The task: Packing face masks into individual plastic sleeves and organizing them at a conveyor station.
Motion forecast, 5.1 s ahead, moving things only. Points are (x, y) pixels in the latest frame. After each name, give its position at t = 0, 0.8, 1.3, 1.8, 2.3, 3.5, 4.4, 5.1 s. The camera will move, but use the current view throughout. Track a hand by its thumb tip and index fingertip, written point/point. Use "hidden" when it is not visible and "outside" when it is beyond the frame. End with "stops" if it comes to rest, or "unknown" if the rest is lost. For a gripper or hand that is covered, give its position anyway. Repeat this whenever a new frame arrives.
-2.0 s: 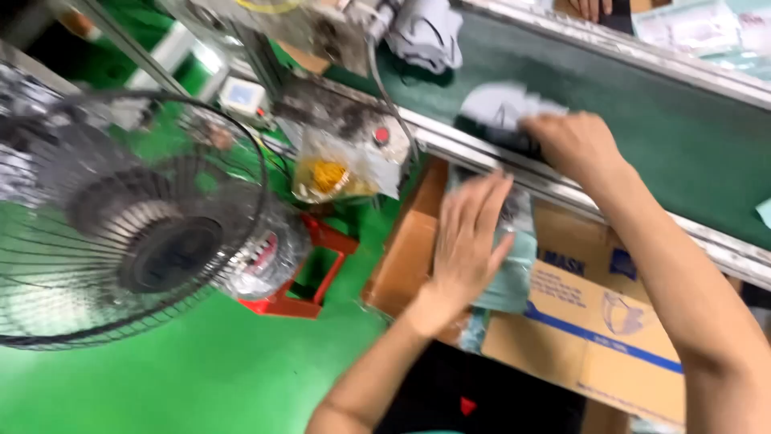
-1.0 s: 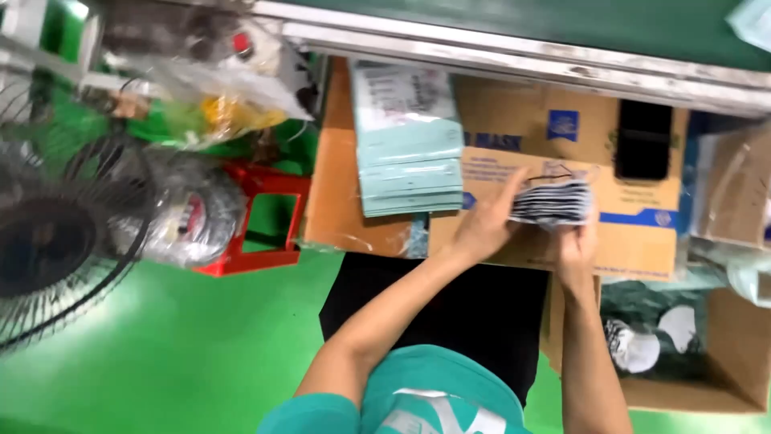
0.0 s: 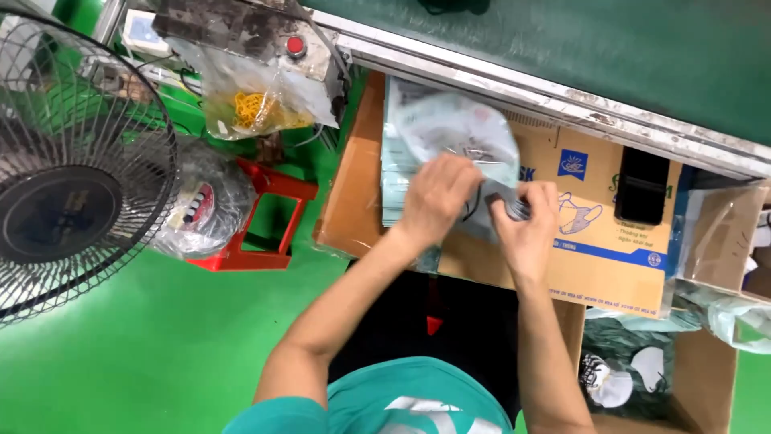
stack of grey face masks: (492, 205) (499, 167) (497, 204) (496, 238) (497, 252) hidden hidden hidden
mint-green plastic sleeve: (460, 142) (487, 152) (501, 234) (516, 212) (506, 225) hidden hidden hidden
left hand: (475, 184)/(478, 178) (498, 221)/(488, 201) (501, 232)/(505, 214) (466, 227)/(451, 223) (482, 250)/(469, 238) outside outside outside
right hand: (500, 200)/(516, 195) (523, 213)/(525, 204) (522, 241)/(526, 230) (573, 203)/(563, 204) (541, 231)/(541, 194) (554, 96)/(567, 80) (583, 140)/(567, 150) (509, 53)/(522, 9)

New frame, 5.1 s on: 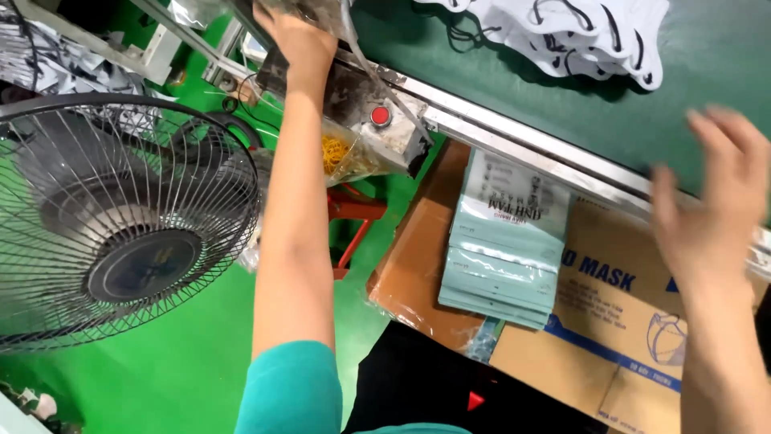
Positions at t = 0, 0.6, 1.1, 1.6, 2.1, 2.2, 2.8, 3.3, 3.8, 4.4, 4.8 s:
stack of grey face masks: (572, 36) (561, 85) (668, 353) (705, 423) outside outside (683, 423) (679, 380) (570, 320) (628, 374) (569, 329)
mint-green plastic sleeve: (512, 199) (512, 199) (512, 199) (512, 199) (512, 199) (512, 199) (512, 199) (530, 215) (520, 226) (630, 285) (540, 239)
left hand: (317, 3)/outside (534, 192)/(523, 154) (591, 276)/(600, 253) (635, 371)/(665, 353) (656, 422)/(681, 329) outside/(679, 335) (630, 395)/(658, 338) (540, 282)/(552, 274) (545, 280)/(550, 276) (590, 396)/(576, 377) (553, 322)/(545, 298)
right hand: (658, 169)/(693, 131) (613, 115)/(599, 91) (739, 361)/(712, 319) outside (686, 425)/outside (665, 414)/outside (637, 416)/outside (697, 391)/(717, 374) (602, 306)/(613, 289) (640, 366)/(654, 355) (592, 359)/(589, 340)

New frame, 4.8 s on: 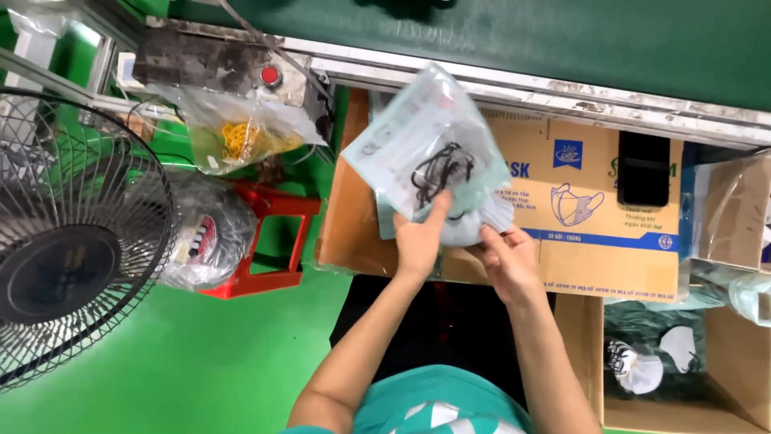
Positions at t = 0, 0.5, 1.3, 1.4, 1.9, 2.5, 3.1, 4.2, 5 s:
stack of grey face masks: (460, 193) (476, 195) (516, 275) (510, 276) hidden hidden hidden hidden hidden
mint-green plastic sleeve: (428, 147) (484, 195) (530, 260) (514, 265) (498, 263) outside stops
mint-green plastic sleeve: hidden hidden hidden hidden hidden hidden hidden (426, 164) (412, 153)
pile of mint-green plastic sleeves: (392, 193) (392, 193) (392, 193) (392, 193) (392, 193) (409, 166) (417, 169) (426, 168) (412, 167)
left hand: (450, 198)/(441, 186) (491, 257)/(489, 220) (485, 253)/(479, 246) (484, 252)/(481, 246) (482, 254)/(479, 246) (373, 158)/(359, 137) (368, 139)/(364, 128) (398, 143)/(371, 123) (348, 185)/(334, 167)
right hand: (495, 225)/(490, 213) (521, 237)/(537, 218) (581, 233)/(583, 234) (565, 235)/(568, 232) (516, 249)/(522, 247) (473, 163)/(477, 146) (462, 169)/(463, 152) (460, 157)/(480, 126) (476, 137)/(480, 104)

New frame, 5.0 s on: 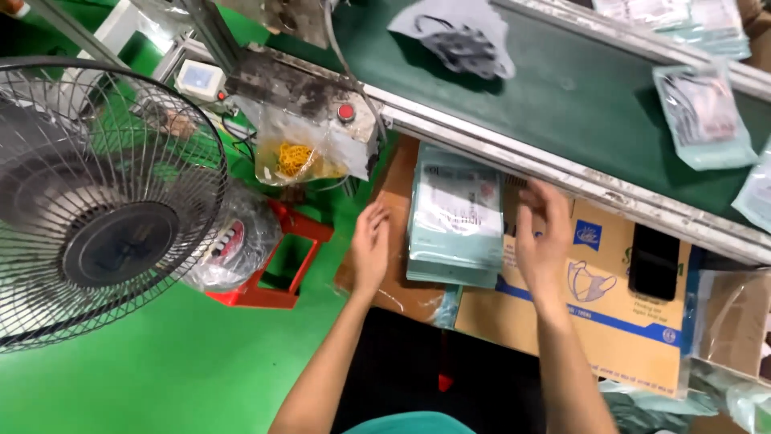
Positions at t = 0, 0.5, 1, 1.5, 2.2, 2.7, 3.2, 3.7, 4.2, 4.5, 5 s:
stack of grey face masks: (458, 36) (463, 33) (608, 217) (612, 310) (616, 310) (615, 296) (510, 281) (553, 272) (532, 262) (568, 246) (587, 303)
mint-green plastic sleeve: (458, 207) (458, 207) (458, 207) (458, 207) (458, 207) (476, 209) (457, 216) (513, 209) (479, 193) (544, 229) (574, 329)
left hand: (387, 222)/(377, 203) (411, 240)/(410, 224) (537, 225)/(545, 197) (567, 311)/(569, 257) (564, 326)/(568, 260) (471, 262)/(482, 250) (472, 249)/(485, 239) (535, 273)/(533, 267) (496, 254)/(490, 242) (531, 297)/(528, 287) (552, 315)/(563, 297)
right hand: (521, 206)/(531, 179) (477, 83)/(458, 54) (605, 244)/(656, 200) (563, 315)/(639, 269) (553, 323)/(620, 285) (614, 293)/(608, 282) (510, 263)/(521, 247) (539, 259)/(552, 253) (531, 289)/(530, 271) (545, 284)/(547, 277) (549, 318)/(559, 306)

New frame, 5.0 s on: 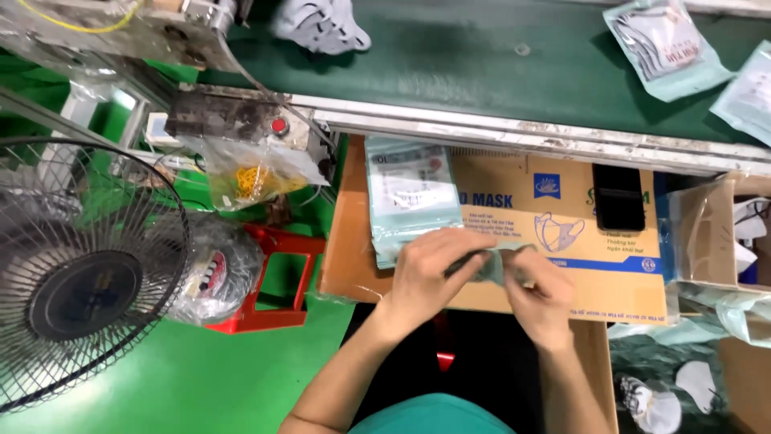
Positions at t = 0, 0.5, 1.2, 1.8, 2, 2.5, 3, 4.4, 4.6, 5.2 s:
stack of grey face masks: (493, 240) (499, 301) (641, 128) hidden hidden hidden hidden hidden hidden hidden
mint-green plastic sleeve: (492, 263) (505, 284) (631, 110) (644, 110) stops
stack of grey face masks: (320, 24) (320, 24) (320, 24) (364, 30) (373, 149) (561, 248) (555, 259) (455, 240) (461, 245) (467, 227)
mint-green plastic sleeve: (412, 190) (412, 190) (412, 190) (412, 190) (412, 190) (412, 190) (412, 190) (407, 191) (409, 197) (441, 190)
left hand: (483, 258)/(487, 239) (463, 256)/(456, 252) (431, 236)/(409, 197) (405, 220)/(386, 182) (418, 183)/(405, 142) (538, 274)/(528, 207) (539, 276)/(529, 211) (433, 232)/(435, 226) (431, 230)/(433, 225) (457, 239)/(448, 228)
right hand: (503, 267)/(506, 253) (551, 246)/(553, 237) (624, 144)/(636, 127) (411, 63)/(393, 51) (463, 170)/(436, 146) (553, 264)/(590, 218) (545, 272)/(590, 216) (481, 230)/(485, 221) (481, 233)/(482, 227) (492, 231)/(500, 218)

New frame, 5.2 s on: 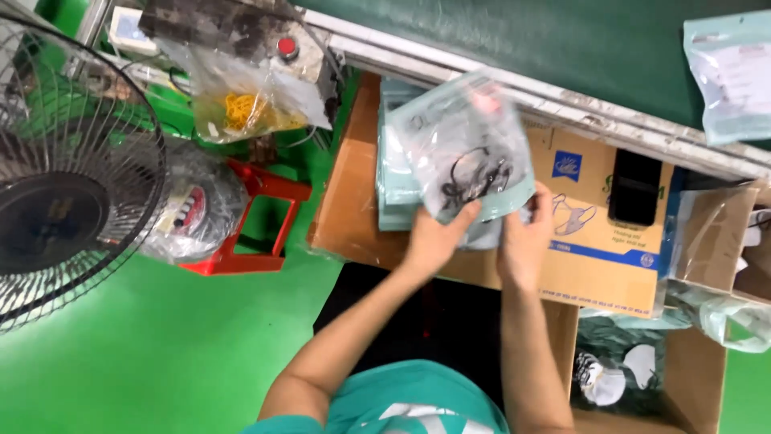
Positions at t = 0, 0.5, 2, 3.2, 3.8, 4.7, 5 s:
stack of grey face masks: (482, 193) (507, 174) (527, 265) outside outside hidden hidden
mint-green plastic sleeve: (463, 147) (492, 144) (536, 251) outside outside hidden hidden
stack of grey face masks: outside outside outside outside (567, 169) (551, 248) (547, 242)
left hand: (472, 205)/(461, 191) (491, 219)/(483, 208) (508, 222)/(505, 216) (444, 211)/(439, 171) (507, 180)/(512, 149) (532, 285)/(528, 200) (527, 269)/(531, 202)
right hand: (506, 200)/(516, 187) (513, 217)/(505, 212) (604, 235)/(610, 231) outside (572, 215)/(628, 166) (519, 268)/(587, 217) (520, 264)/(595, 214)

